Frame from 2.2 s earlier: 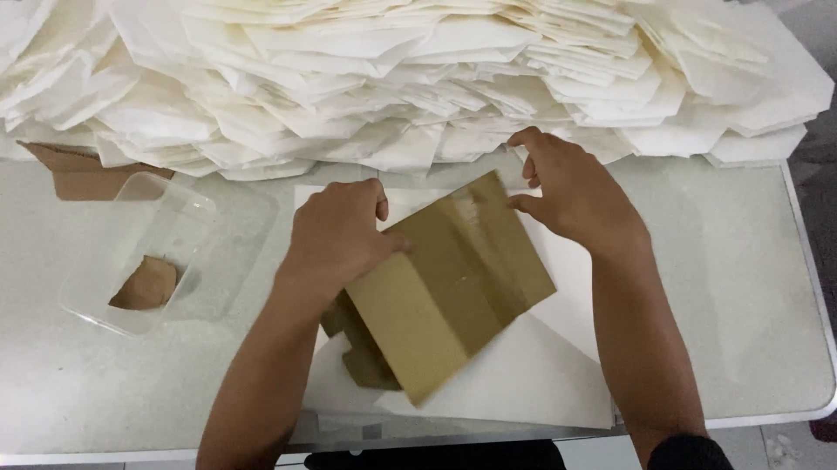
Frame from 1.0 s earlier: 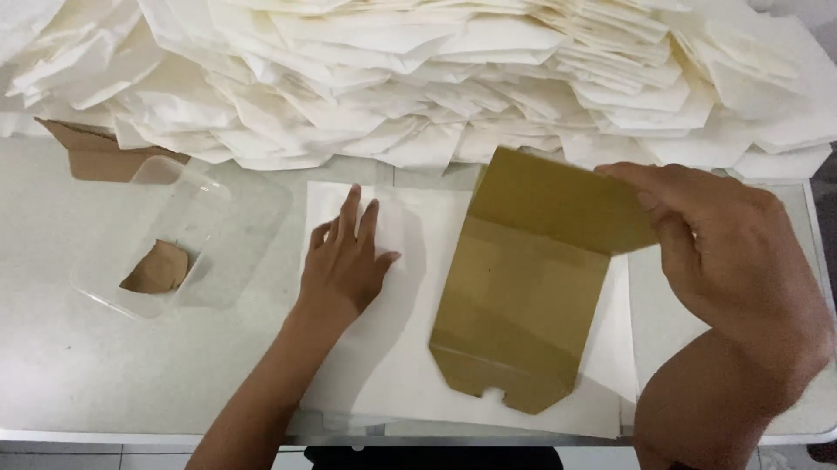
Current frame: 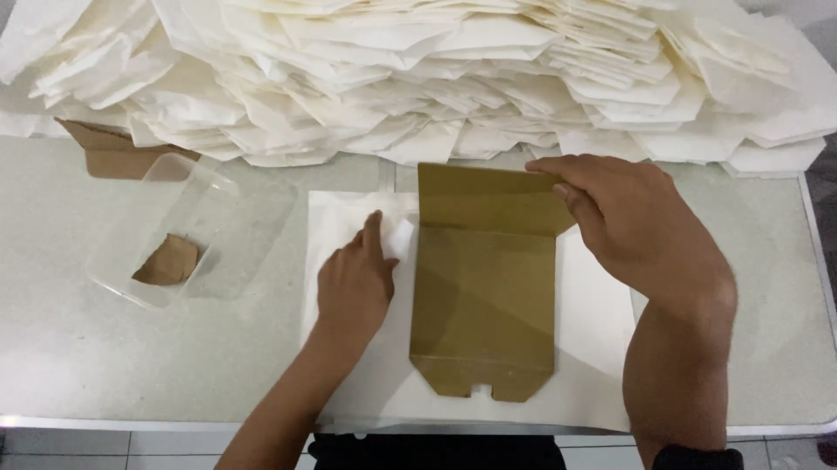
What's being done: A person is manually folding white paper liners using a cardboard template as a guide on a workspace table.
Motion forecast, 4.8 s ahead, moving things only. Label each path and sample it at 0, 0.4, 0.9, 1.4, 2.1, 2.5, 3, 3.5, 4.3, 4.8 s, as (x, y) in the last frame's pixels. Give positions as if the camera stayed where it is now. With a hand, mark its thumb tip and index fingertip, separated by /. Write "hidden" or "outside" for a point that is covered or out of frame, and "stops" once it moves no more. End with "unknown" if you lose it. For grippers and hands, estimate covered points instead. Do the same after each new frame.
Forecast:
olive-brown cardboard template: (487, 277) (470, 255) (464, 235) (457, 224) (464, 220) (474, 203) (473, 202) (470, 200) (468, 193) (468, 193)
white paper sheet: (399, 313) (381, 310) (461, 311) (453, 307) (428, 312) (449, 311) (452, 316) (454, 316) (459, 297) (461, 303)
left hand: (389, 259)/(374, 216) (405, 238)/(399, 199) (360, 219)/(357, 205) (350, 208)/(351, 196) (423, 212)/(419, 206) (446, 245)/(443, 228) (468, 302)/(475, 254) (473, 304)/(469, 244) (452, 308)/(472, 246) (451, 308)/(470, 246)
right hand: (570, 184)/(533, 164) (551, 167)/(524, 143) (552, 150)/(519, 114) (536, 133)/(512, 102) (535, 133)/(509, 94) (532, 131)/(513, 88) (524, 132)/(526, 104) (522, 126)/(526, 96) (534, 229)/(543, 204) (528, 231)/(543, 192)

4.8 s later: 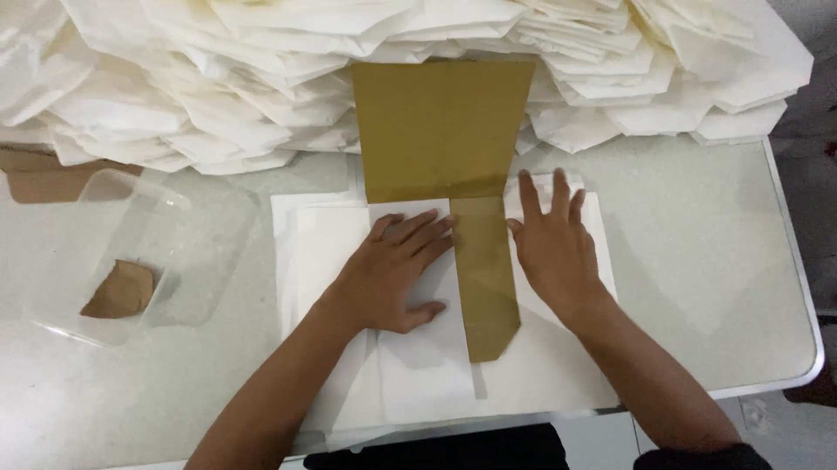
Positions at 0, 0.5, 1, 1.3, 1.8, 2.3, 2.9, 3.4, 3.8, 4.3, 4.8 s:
left hand: (441, 309)/(454, 243) (442, 312)/(455, 243) (442, 311)/(456, 243) (441, 310)/(456, 242) (442, 309)/(439, 245) (442, 309)/(443, 248) (438, 268)/(449, 237) (461, 250)/(449, 232) (491, 256)/(502, 228) (485, 244)/(497, 221) (481, 249)/(496, 221)
right hand: (513, 222)/(524, 179) (522, 234)/(527, 191) (562, 249)/(603, 182) (518, 248)/(533, 188) (459, 253)/(453, 220) (462, 248)/(470, 225) (462, 278)/(449, 249) (452, 391)/(471, 374) (496, 274)/(518, 278) (505, 265)/(544, 272) (521, 415)/(558, 378)

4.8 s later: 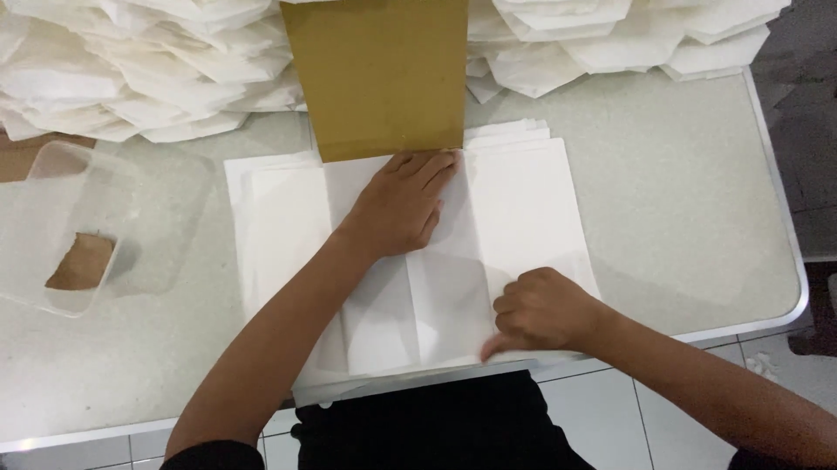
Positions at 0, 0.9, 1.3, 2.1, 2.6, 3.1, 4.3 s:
olive-brown cardboard template: (390, 136) (390, 136) (390, 136) (392, 130) (392, 133) (383, 178) (381, 192)
white paper sheet: (408, 264) (409, 260) (409, 260) (408, 257) (408, 259) (408, 274) (466, 311)
left hand: (439, 201)/(455, 172) (351, 297)/(326, 221) (364, 318)/(334, 229) (337, 172)/(310, 134) (423, 261)/(429, 228) (403, 276)/(405, 263) (261, 228)/(263, 200)
right hand: (485, 363)/(524, 326) (374, 238)/(382, 204) (372, 240)/(381, 205) (451, 113)/(470, 93) (460, 121)/(456, 110) (468, 208)/(477, 201) (458, 157)/(442, 120)

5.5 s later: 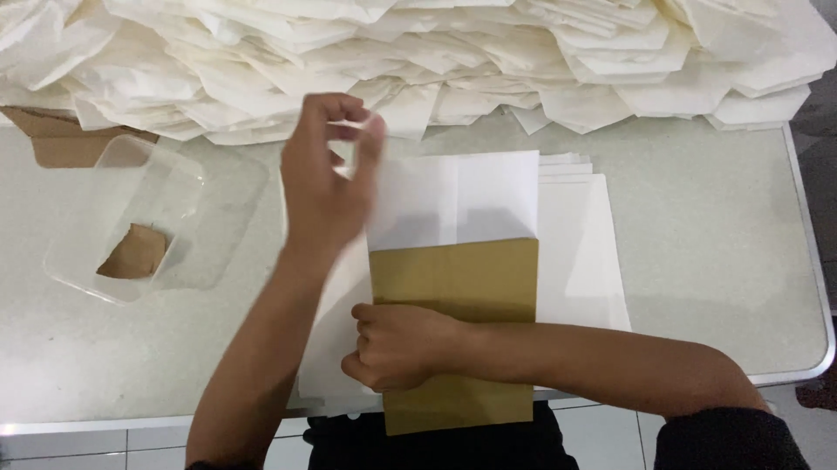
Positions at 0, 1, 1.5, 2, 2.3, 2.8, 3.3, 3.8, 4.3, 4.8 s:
white paper sheet: (454, 209) (445, 206) (446, 202) (444, 202) (443, 205) (452, 194) (458, 191) (456, 198) (435, 200) (441, 205)
left hand: (380, 126)/(364, 112) (492, 297)/(503, 268) (439, 259)/(443, 225) (399, 243)/(409, 209) (400, 228)/(405, 197) (421, 215)/(425, 207) (476, 206)/(464, 210) (472, 250)/(454, 184) (438, 234)/(399, 185) (411, 228)/(413, 228)
right hand: (374, 350)/(384, 362) (505, 182)/(525, 175) (487, 203)/(488, 190) (473, 226)/(471, 203) (480, 230)/(478, 198) (494, 209)/(487, 198) (487, 215)/(489, 198) (482, 218)/(480, 193) (476, 220)/(468, 213) (482, 217)/(465, 216)

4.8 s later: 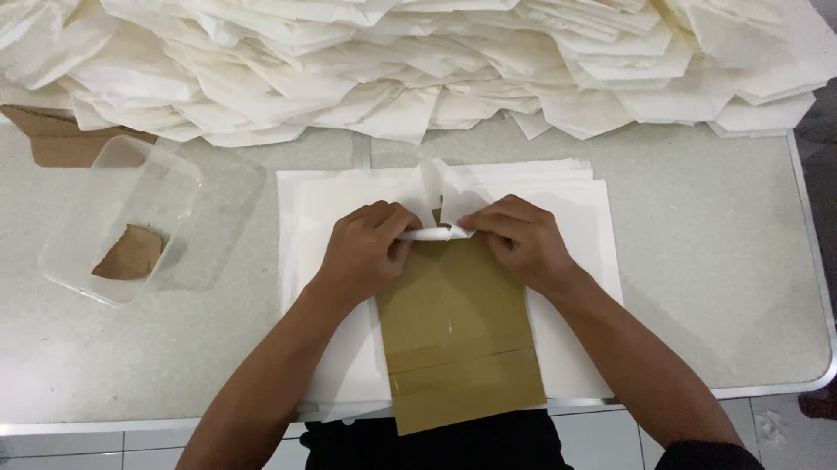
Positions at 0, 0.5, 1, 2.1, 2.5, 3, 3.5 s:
left hand: (409, 233)/(410, 234) (410, 256)/(411, 254) (423, 266)/(416, 260) (416, 212)/(428, 182) (421, 210)/(433, 182) (453, 247)/(452, 197) (462, 258)/(464, 193)
right hand: (480, 224)/(463, 223) (460, 245)/(450, 243) (451, 262)/(449, 264) (446, 291)/(442, 290) (443, 301)/(442, 297) (453, 320)/(443, 299) (483, 217)/(485, 205)

